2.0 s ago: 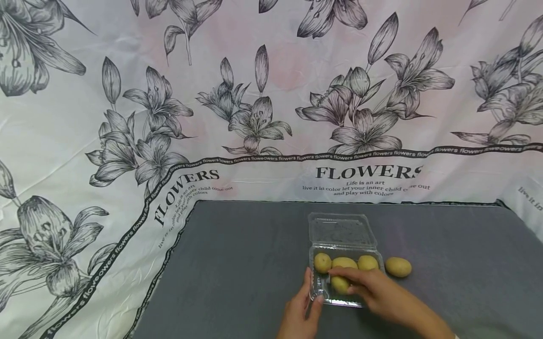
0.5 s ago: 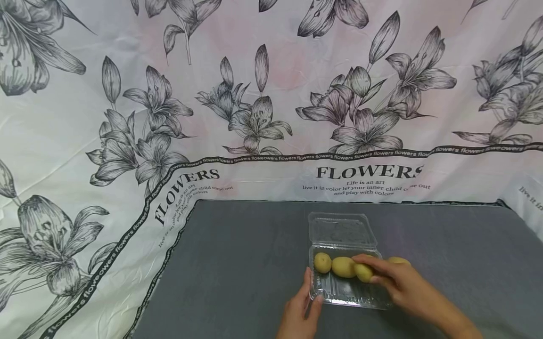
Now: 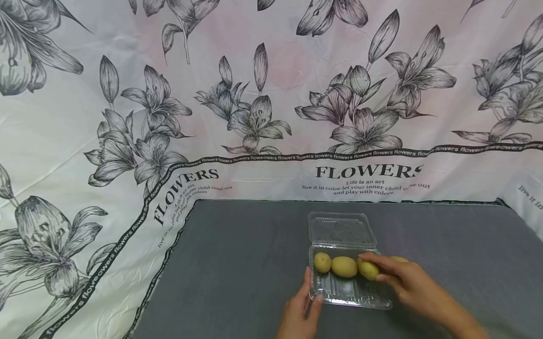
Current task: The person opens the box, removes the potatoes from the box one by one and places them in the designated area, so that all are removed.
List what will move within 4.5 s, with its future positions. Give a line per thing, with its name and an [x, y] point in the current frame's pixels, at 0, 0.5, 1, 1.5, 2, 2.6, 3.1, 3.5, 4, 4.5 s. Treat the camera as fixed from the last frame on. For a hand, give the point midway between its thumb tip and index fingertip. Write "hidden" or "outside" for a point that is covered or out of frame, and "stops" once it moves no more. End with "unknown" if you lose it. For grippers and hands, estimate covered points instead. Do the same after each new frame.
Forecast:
small yellow potato: [369, 269] [376, 268] [379, 267] [383, 266] [386, 265] [395, 264] [406, 263] [414, 264] [421, 263] [428, 265]
right hand: [370, 265] [376, 263] [380, 262] [382, 261] [386, 261] [395, 260] [405, 259] [413, 259] [420, 259] [425, 259]

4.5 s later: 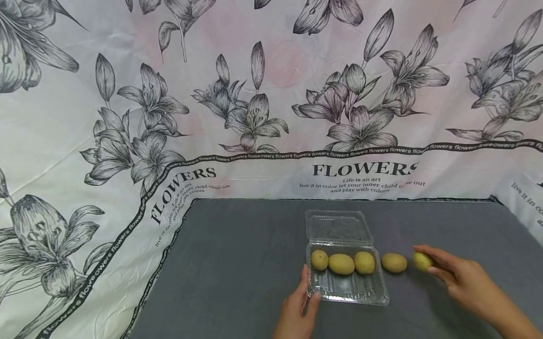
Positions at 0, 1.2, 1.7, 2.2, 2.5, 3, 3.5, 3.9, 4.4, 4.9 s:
right hand: [420, 255] [423, 261] [420, 262] [419, 262] [416, 261] [414, 261] [416, 260] [408, 256] [394, 254] [368, 257]

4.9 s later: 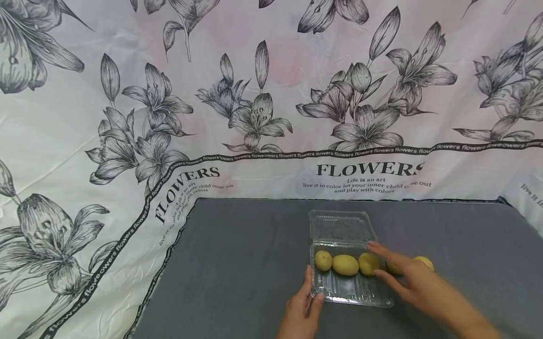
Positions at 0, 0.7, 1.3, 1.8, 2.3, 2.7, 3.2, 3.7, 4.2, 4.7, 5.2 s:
right hand: [372, 259] [345, 262] [335, 259] [329, 259] [325, 259] stops

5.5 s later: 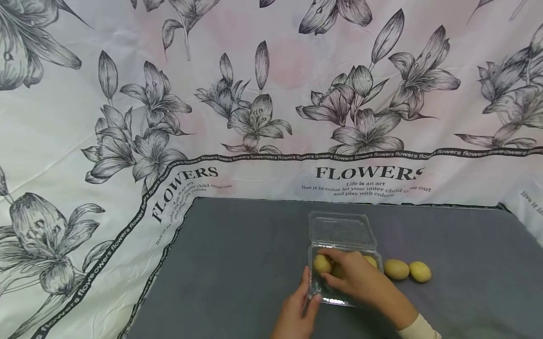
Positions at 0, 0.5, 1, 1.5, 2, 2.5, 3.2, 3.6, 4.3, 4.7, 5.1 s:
round yellow potato: [322, 264] [335, 257] [353, 255] [362, 256] [373, 258] [385, 262] [394, 269] [397, 274] [397, 281] [400, 285] [401, 292]
right hand: [323, 263] [336, 255] [353, 254] [361, 256] [374, 258] [384, 260] [394, 267] [396, 274] [397, 281] [398, 285] [398, 293]

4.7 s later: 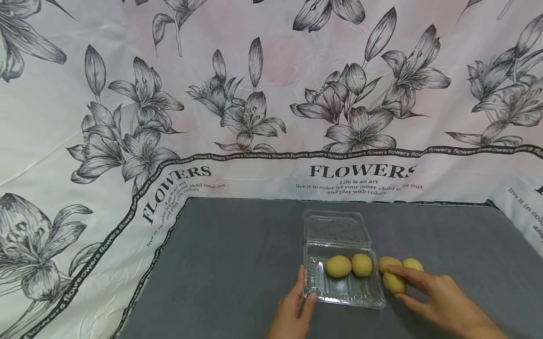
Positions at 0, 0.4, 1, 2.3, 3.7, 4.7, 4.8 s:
round yellow potato: [394, 282] [395, 289] [395, 293] [398, 299] stops
right hand: [392, 282] [392, 290] [391, 294] [393, 282] [345, 268] [339, 267] [339, 267]

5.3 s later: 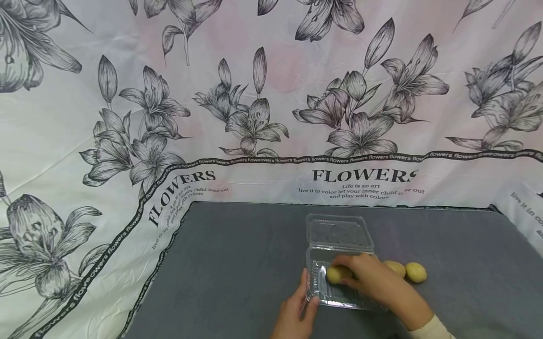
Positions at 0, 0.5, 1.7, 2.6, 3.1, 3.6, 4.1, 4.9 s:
large oval yellow potato: [339, 274] [338, 275] [339, 276] [349, 273] [374, 267] [396, 270] [411, 280] [422, 288]
right hand: [338, 273] [337, 274] [338, 275] [348, 272] [374, 264] [394, 267] [407, 276] [420, 286]

